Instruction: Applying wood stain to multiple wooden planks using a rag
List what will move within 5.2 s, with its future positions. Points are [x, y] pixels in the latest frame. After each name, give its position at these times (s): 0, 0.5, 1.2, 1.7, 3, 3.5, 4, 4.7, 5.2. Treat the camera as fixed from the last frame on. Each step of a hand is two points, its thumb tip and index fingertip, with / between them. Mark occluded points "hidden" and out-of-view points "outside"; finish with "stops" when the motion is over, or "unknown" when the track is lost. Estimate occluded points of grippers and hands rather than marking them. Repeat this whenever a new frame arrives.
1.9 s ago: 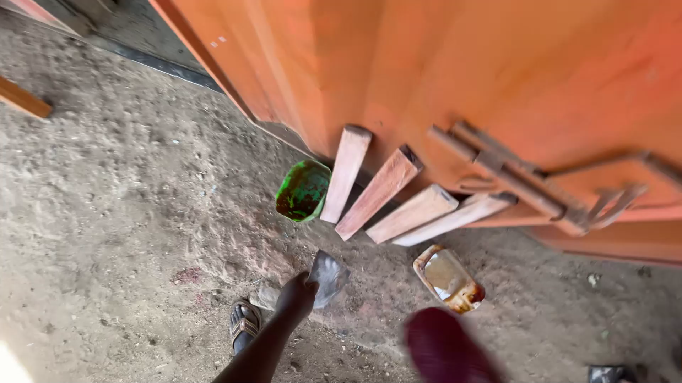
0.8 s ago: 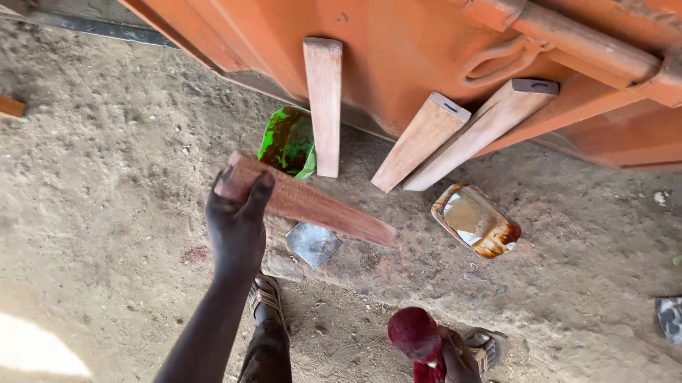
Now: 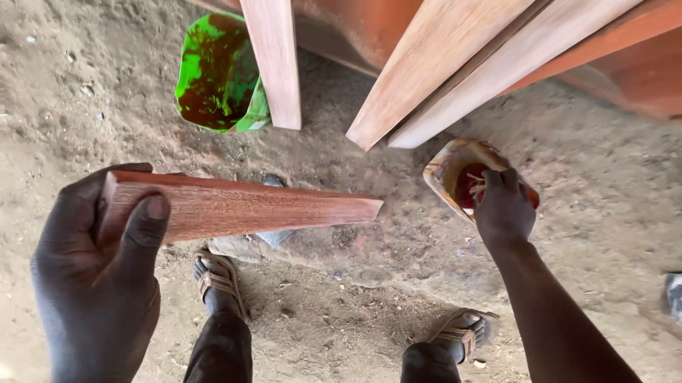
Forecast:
reddish wooden plank: [245, 207] [251, 213] [260, 219] [255, 224] [267, 225] [269, 232] [267, 239] [266, 256] [269, 250]
red tied rag pad: [474, 186] [495, 195] [380, 233] [318, 232] [386, 211] [313, 237] [382, 204] [272, 246] [123, 367]
left hand: [156, 204]/[138, 179] [160, 202]/[141, 208] [103, 211]/[163, 195] [108, 222]/[133, 221] [111, 228]/[132, 233] [120, 238]/[140, 246] [117, 258]/[147, 256] [116, 293]/[160, 281] [116, 291]/[164, 267]
right hand: [485, 200]/[486, 172] [502, 209]/[520, 200] [385, 257]/[391, 211] [329, 247]/[332, 209] [389, 220]/[397, 195] [308, 235]/[320, 216] [392, 215]/[386, 188] [269, 239]/[244, 253] outside/[155, 324]

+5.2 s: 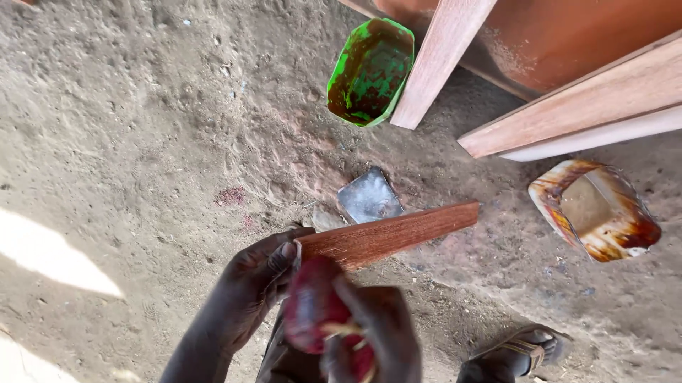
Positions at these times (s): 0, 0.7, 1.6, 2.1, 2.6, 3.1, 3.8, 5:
reddish wooden plank: [388, 235] [366, 223] [371, 224] [382, 229] [377, 237] [437, 227] [446, 228] [351, 237]
red tied rag pad: [320, 309] [432, 225] [495, 217] [279, 253] [489, 235] [498, 253] [482, 232] [399, 255]
left hand: [295, 248]/[318, 235] [259, 223]/[279, 222] [260, 225]/[265, 226] [216, 242]/[266, 244] [282, 259]/[289, 251] [371, 233]/[391, 210] [406, 260]/[390, 182] [343, 271]/[341, 196]
right hand: [333, 337]/[342, 280] [434, 229]/[442, 202] [500, 229]/[501, 201] [273, 259]/[263, 247] [492, 246]/[508, 218] [510, 266]/[529, 233] [492, 240]/[495, 207] [408, 278]/[406, 235]

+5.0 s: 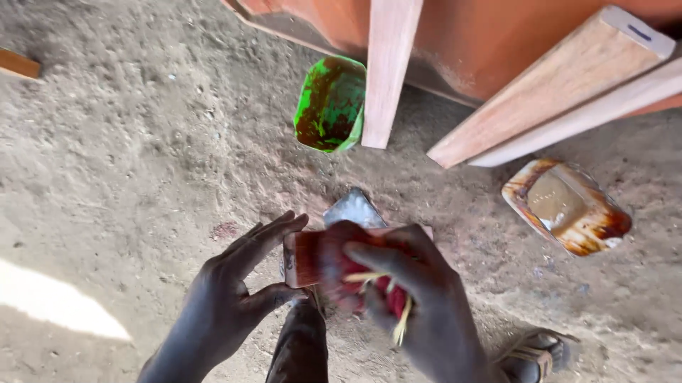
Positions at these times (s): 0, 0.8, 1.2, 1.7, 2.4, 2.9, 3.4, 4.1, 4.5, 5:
reddish wooden plank: [311, 256] [318, 267] [324, 273] [323, 278] [326, 291] [330, 303] [334, 313] [346, 296] [368, 285] [356, 294]
red tied rag pad: [354, 268] [417, 240] [392, 255] [572, 218] [562, 206] [599, 219] [523, 282] [384, 292] [329, 298] [450, 249]
left hand: [305, 290]/[300, 219] [229, 312]/[220, 265] [230, 323]/[225, 288] [234, 329]/[227, 300] [239, 362]/[231, 330] unknown
right hand: [369, 289]/[353, 249] [425, 252]/[419, 227] [397, 268]/[391, 238] [573, 243]/[585, 203] [571, 223]/[573, 194] [619, 230]/[631, 212] [543, 306]/[543, 283] [391, 293]/[389, 284] [326, 306]/[326, 293] [457, 267]/[456, 238]

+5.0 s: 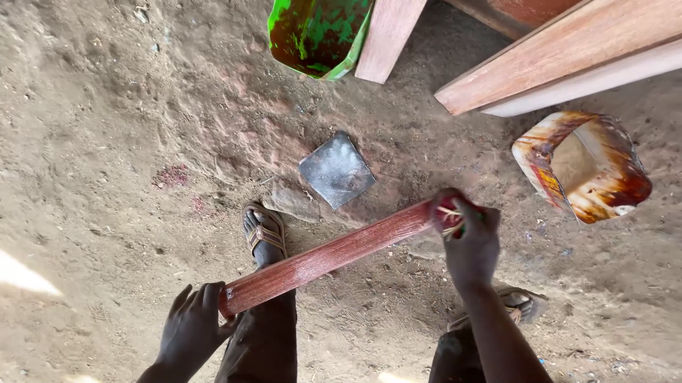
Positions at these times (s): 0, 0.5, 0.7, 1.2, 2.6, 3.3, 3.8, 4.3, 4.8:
reddish wooden plank: [335, 254] [335, 252] [331, 254] [327, 258] [456, 275] [314, 282] [326, 253] [325, 253] [347, 262]
red tied rag pad: [448, 211] [459, 211] [430, 237] [394, 251] outside [352, 274] [466, 223] [461, 224] outside
left hand: [236, 319]/[224, 290] [234, 315]/[223, 283] [236, 318]/[224, 285] [223, 324]/[217, 293] outside/[365, 299] [231, 337]/[239, 291] [213, 322]/[213, 276] [210, 318]/[210, 273] [221, 349]/[230, 311]
right hand: [453, 231]/[456, 200] [469, 238]/[461, 202] [437, 263]/[434, 230] [417, 266]/[400, 242] outside [366, 286]/[363, 251] [474, 244]/[480, 209] [472, 244]/[468, 205] outside/[230, 359]

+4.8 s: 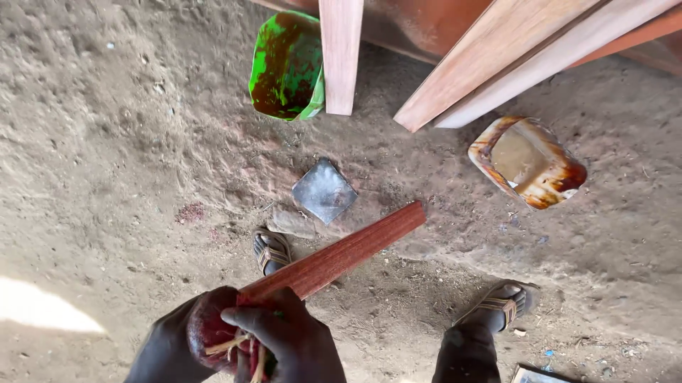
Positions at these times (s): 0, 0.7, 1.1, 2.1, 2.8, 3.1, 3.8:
reddish wooden plank: [330, 262] [334, 265] [337, 262] [351, 272] [379, 279] [341, 275] [309, 251]
red tied rag pad: [227, 333] [442, 254] [459, 218] [424, 258] [480, 248] [478, 289] [441, 214]
left hand: [232, 339]/[236, 306] [234, 317]/[241, 288] [235, 313]/[242, 287] [294, 321]/[300, 279] [339, 327]/[351, 271] [287, 330]/[255, 309] [194, 290]/[194, 293]
right hand: [249, 345]/[222, 313] [447, 263]/[453, 236] [445, 218]/[458, 205] [434, 264]/[427, 228] [498, 265]/[500, 209] [491, 304]/[494, 268] [450, 221]/[443, 200]

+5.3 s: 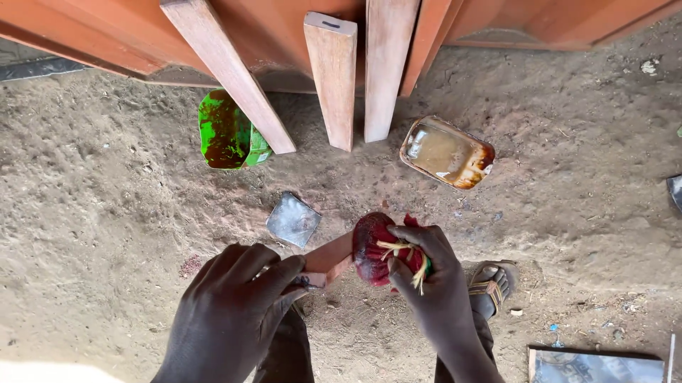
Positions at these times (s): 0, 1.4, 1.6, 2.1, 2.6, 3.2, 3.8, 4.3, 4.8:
reddish wooden plank: [332, 259] [345, 231] [345, 223] [325, 232] [287, 258] [500, 209] [672, 46] [593, 10] outside
red tied rag pad: [384, 250] [315, 281] [309, 269] [253, 274] [403, 234] [476, 278] [500, 292] [500, 285] [507, 293]
left hand: [297, 293]/[299, 267] [285, 307]/[277, 250] [277, 305]/[265, 246] [234, 308]/[223, 263] [227, 312]/[211, 278] [464, 241]/[471, 193] [635, 50]/[600, 13] outside outside
right hand: [394, 263]/[392, 229] [327, 307]/[312, 267] [335, 290]/[330, 248] [277, 284]/[263, 250] [408, 239]/[410, 218] [478, 288]/[486, 260] [490, 308]/[509, 282] [497, 295]/[510, 275] [506, 307]/[523, 281]

